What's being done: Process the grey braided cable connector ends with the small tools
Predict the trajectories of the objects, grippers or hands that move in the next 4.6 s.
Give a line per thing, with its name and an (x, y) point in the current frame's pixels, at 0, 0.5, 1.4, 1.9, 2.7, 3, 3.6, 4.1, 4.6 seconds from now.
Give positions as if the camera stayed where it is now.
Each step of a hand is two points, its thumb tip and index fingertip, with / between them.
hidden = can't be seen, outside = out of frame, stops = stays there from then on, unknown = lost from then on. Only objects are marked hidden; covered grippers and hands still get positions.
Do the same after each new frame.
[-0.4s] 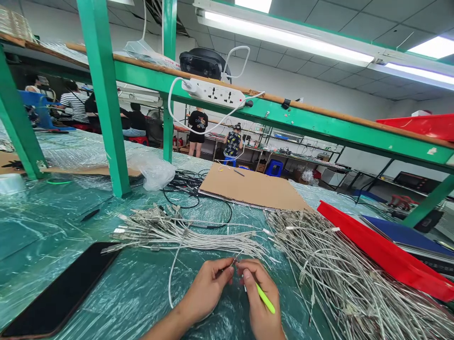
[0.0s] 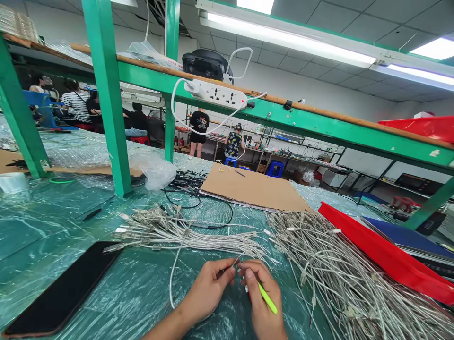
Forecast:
neon yellow-green handled tool: (265, 297) (264, 298) (261, 293) (267, 297) (272, 281) (248, 287) (243, 287) (246, 289) (247, 286)
grey braided cable: (172, 304) (173, 303) (174, 304) (175, 302) (177, 302) (176, 300) (172, 300) (181, 300) (176, 299)
left hand: (238, 266)/(241, 280) (238, 265)/(243, 280) (240, 262)/(235, 271) (241, 261)/(234, 271) (242, 264)/(236, 274) (238, 261)/(232, 269) (239, 263)/(236, 258) (226, 247)/(223, 255) (238, 261)/(236, 267)
right hand: (249, 272)/(240, 269) (249, 273)/(238, 272) (246, 273)/(241, 273) (249, 274)/(243, 274) (258, 260)/(250, 261) (228, 282)/(228, 288) (225, 283)/(227, 291) (227, 284)/(227, 290) (228, 280)/(228, 289)

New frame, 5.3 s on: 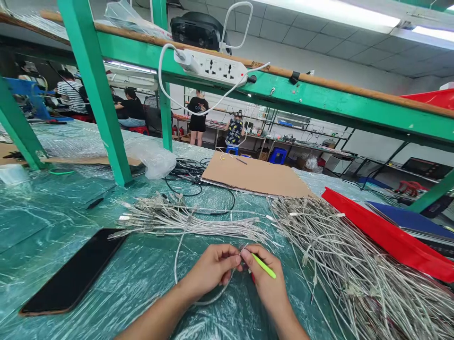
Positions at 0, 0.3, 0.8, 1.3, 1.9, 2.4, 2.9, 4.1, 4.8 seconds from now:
neon yellow-green handled tool: (262, 264) (264, 263) (284, 258) (263, 264) (264, 264) (273, 269) (268, 272) (270, 272) (273, 275)
grey braided cable: (178, 285) (180, 283) (180, 279) (183, 280) (182, 279) (182, 275) (182, 276) stops
left hand: (246, 255)/(241, 266) (245, 253)/(243, 264) (240, 249)/(239, 260) (244, 253)/(245, 265) (244, 252)/(244, 265) (238, 244)/(237, 242) (238, 246)/(243, 243) (240, 248)/(244, 246) (241, 248)/(245, 246)
right hand: (243, 252)/(241, 257) (245, 249)/(243, 257) (264, 239)/(259, 242) (245, 250)/(243, 260) (246, 250)/(242, 256) (256, 248)/(247, 243) (249, 253)/(240, 253) (251, 253)/(242, 255) (253, 253)/(243, 259)

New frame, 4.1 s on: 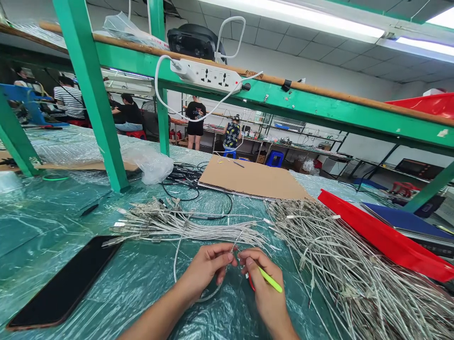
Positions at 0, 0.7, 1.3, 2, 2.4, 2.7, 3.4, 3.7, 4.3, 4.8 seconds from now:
left hand: (237, 253)/(241, 250) (238, 253)/(242, 251) (239, 255)/(243, 254) (239, 256)/(243, 258) (237, 254)/(243, 260) (237, 255)/(243, 256) (238, 255)/(244, 259) (237, 254)/(242, 256) (238, 256)/(243, 261) (239, 257)/(242, 266)

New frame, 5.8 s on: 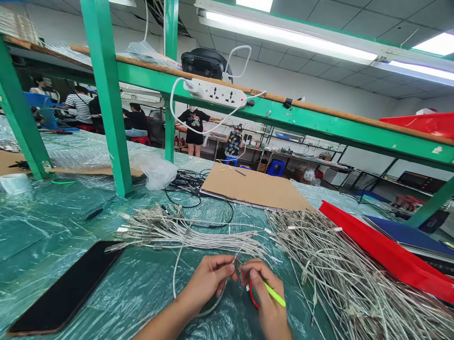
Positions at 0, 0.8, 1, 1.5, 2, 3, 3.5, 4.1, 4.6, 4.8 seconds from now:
neon yellow-green handled tool: (271, 292) (264, 281) (264, 281) (261, 283) (269, 280) (270, 281) (265, 282) (272, 279) (269, 275) (266, 276)
left hand: (240, 263)/(241, 271) (242, 274)/(242, 277) (241, 268)/(244, 262) (240, 265)/(236, 275) (229, 256)/(233, 259) (241, 272)/(237, 272) (244, 268)/(237, 270) (245, 270)/(238, 273) (244, 267)/(245, 276) (247, 273)/(247, 285)
right hand: (255, 269)/(242, 274) (241, 266)/(241, 270) (240, 268)/(242, 275) (237, 273)/(238, 280) (248, 264)/(244, 275) (247, 265)/(247, 276) (242, 266)/(243, 267) (251, 261)/(250, 270) (247, 262)/(244, 261) (243, 265)/(243, 268)

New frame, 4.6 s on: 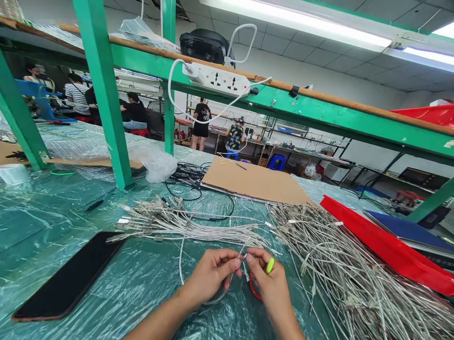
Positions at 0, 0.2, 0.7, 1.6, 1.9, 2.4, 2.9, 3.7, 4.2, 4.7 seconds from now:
neon yellow-green handled tool: (270, 267) (267, 268) (268, 265) (272, 261) (268, 263) (278, 259) (278, 279) (274, 281) (272, 282) (276, 282)
left hand: (244, 259)/(245, 268) (248, 265)/(248, 276) (246, 264)/(248, 279) (244, 264)/(250, 277) (244, 263)/(250, 281) (240, 253)/(246, 261) (237, 249)/(244, 256) (238, 251)/(245, 258) (239, 253)/(243, 268) (239, 252)/(242, 265)
right hand: (248, 254)/(245, 253) (243, 257)/(243, 259) (248, 254)/(245, 263) (256, 251)/(252, 260) (248, 256)/(244, 263) (262, 247)/(259, 251) (258, 255)/(246, 258) (253, 258)/(246, 260) (251, 260)/(243, 261) (254, 261)/(247, 264)

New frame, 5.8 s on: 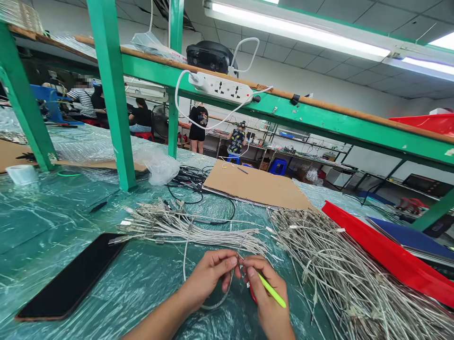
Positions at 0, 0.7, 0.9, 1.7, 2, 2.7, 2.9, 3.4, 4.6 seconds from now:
neon yellow-green handled tool: (270, 289) (270, 290) (271, 288) (273, 288) (274, 289) (270, 273) (270, 274) (269, 273) (272, 279)
grey braided cable: (186, 282) (185, 283) (185, 283) (184, 283) (184, 284) (181, 290) (181, 290) (181, 290) (177, 294)
left hand: (240, 256)/(243, 269) (239, 254)/(243, 266) (239, 255)/(243, 265) (240, 256)/(243, 267) (239, 255)/(241, 266) (247, 269)/(241, 273) (246, 267)/(241, 271) (246, 268)/(241, 273) (237, 258)/(235, 263)
right hand: (251, 269)/(242, 266) (251, 270)/(242, 268) (253, 268)/(244, 267) (254, 266)/(245, 263) (255, 267)/(244, 266) (248, 259)/(245, 266) (249, 263)/(246, 267) (247, 260)/(245, 267) (249, 271)/(250, 277)

